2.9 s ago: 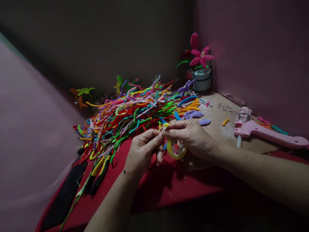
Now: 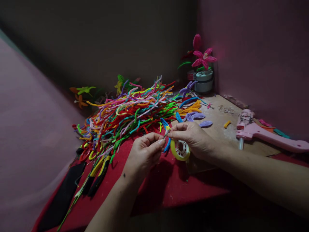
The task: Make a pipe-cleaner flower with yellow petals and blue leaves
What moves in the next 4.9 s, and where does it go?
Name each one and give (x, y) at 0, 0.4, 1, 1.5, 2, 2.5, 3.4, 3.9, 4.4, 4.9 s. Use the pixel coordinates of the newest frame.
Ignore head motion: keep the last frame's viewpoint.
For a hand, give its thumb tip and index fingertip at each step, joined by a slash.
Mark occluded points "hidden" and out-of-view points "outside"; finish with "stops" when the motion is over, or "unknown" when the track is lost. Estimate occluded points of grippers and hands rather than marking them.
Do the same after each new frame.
yellowish clear tape roll: (181, 148) (178, 152) (177, 148) (177, 147) (177, 150) (178, 148) (180, 147) (179, 149) (174, 145) (179, 149)
wire stem with yellow stamens: (165, 136) (164, 135) (163, 134) (163, 134) (164, 135) (164, 138) (166, 136) (162, 135) (159, 132) (158, 131)
left hand: (166, 140)/(164, 143) (165, 140)/(165, 144) (164, 137)/(164, 144) (165, 138)/(166, 143) (165, 137)/(165, 142) (167, 141)/(166, 148) (168, 140)/(168, 146) (162, 135)/(162, 142) (158, 133)/(160, 140) (157, 133)/(160, 140)
right hand: (168, 136)/(172, 139) (167, 138)/(164, 137) (166, 136)/(165, 141) (165, 135)/(166, 140) (166, 139)/(163, 140) (165, 137)/(166, 141) (167, 136)/(168, 139) (165, 142)/(165, 139) (165, 148)/(162, 139) (163, 147)/(167, 140)

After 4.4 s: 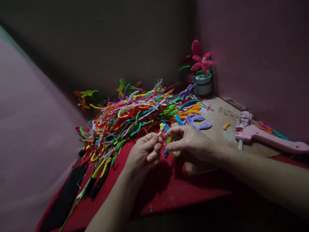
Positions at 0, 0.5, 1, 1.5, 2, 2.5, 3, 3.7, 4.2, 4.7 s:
yellowish clear tape roll: (174, 146) (179, 151) (176, 150) (173, 155) (174, 155) (176, 156) (183, 153) (182, 153) stops
left hand: (159, 135)/(161, 142) (157, 135)/(161, 141) (156, 135)/(159, 141) (159, 138)/(160, 146) (159, 139)/(158, 149) (161, 139)/(160, 147) (162, 138)/(161, 148) (165, 140)/(165, 144) (163, 140)/(165, 148) (165, 141)/(166, 147)
right hand: (165, 150)/(162, 141) (163, 148)/(167, 142) (162, 152)/(163, 145) (167, 144)/(165, 145) (167, 149)/(167, 144) (165, 145)/(167, 142) (164, 140)/(164, 139) stops

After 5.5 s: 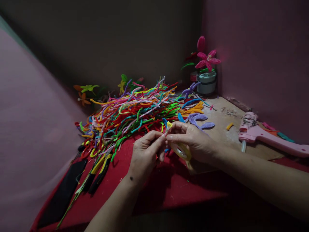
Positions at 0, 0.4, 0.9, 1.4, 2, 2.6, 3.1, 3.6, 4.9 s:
right hand: (167, 139)/(168, 136) (170, 144)/(168, 138) (168, 137)/(167, 139) (169, 132)/(168, 134) (169, 137)/(168, 131) (169, 134)/(172, 135) stops

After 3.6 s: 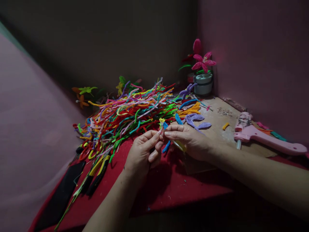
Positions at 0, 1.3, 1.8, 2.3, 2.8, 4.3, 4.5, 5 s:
wire stem with yellow stamens: (160, 131) (164, 132) (165, 135) (163, 133) stops
left hand: (160, 134)/(162, 139) (165, 138)/(166, 140) (167, 138)/(169, 143) (165, 135)/(166, 141) (168, 139)/(164, 134) (164, 137)/(164, 140) (162, 138)/(163, 141) (166, 138)/(164, 136)

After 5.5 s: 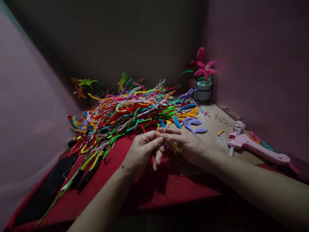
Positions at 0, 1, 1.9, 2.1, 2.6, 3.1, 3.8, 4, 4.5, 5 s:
yellowish clear tape roll: (174, 146) (177, 142) (177, 145) (177, 146) (178, 143) (176, 144) (180, 143) (181, 142) (180, 141) (179, 140)
wire stem with yellow stamens: (164, 132) (165, 130) (165, 129) (165, 131) (165, 133) (163, 133) (163, 134) (165, 140) (164, 139) (160, 135)
red and yellow handled scissors: (138, 149) (138, 149) (138, 149) (138, 149) (138, 149) (138, 149) (138, 149) (138, 149) (137, 154) (139, 167)
left hand: (164, 138)/(165, 144) (166, 140)/(166, 141) (163, 137)/(162, 144) (164, 139)/(162, 146) (167, 140)/(168, 144) (163, 138)/(161, 144) (163, 138)/(164, 145) (161, 142)/(163, 146) (137, 155)/(136, 152) (150, 177)/(149, 168)
right hand: (164, 138)/(159, 135) (166, 131)/(165, 133) (164, 136)/(157, 134) (164, 138)/(157, 136) (167, 134)/(163, 135) (165, 134)/(163, 136) (167, 134)/(166, 141) (169, 132)/(169, 137) (170, 131)/(169, 135) (170, 129)/(167, 135)

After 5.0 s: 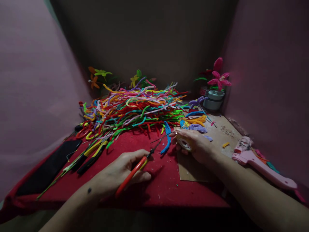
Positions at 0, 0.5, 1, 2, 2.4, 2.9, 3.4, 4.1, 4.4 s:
yellowish clear tape roll: (184, 144) (184, 142) (183, 143) (183, 144) (183, 146) (182, 147) (181, 146) stops
wire stem with yellow stamens: (166, 136) (175, 136) (174, 135) (165, 139) (167, 139) (165, 142) (166, 140) (163, 139) (162, 139)
red and yellow handled scissors: (143, 162) (154, 162) (158, 159) (158, 159) (158, 159) (156, 161) stops
left hand: (152, 174)/(151, 166) (159, 173)/(157, 173) (164, 171)/(161, 171) (161, 164)/(162, 161) (162, 164)/(164, 163) (159, 169)/(160, 168) (163, 174)/(156, 177) (160, 175)/(155, 177) (161, 173)/(153, 175)
right hand: (177, 131)/(173, 136) (177, 128)/(169, 132) (177, 127)/(170, 133) (176, 129)/(174, 141) (180, 124)/(172, 146) (178, 126)/(172, 149) (176, 138)/(174, 146) (170, 138)/(169, 146) (172, 140)/(172, 147)

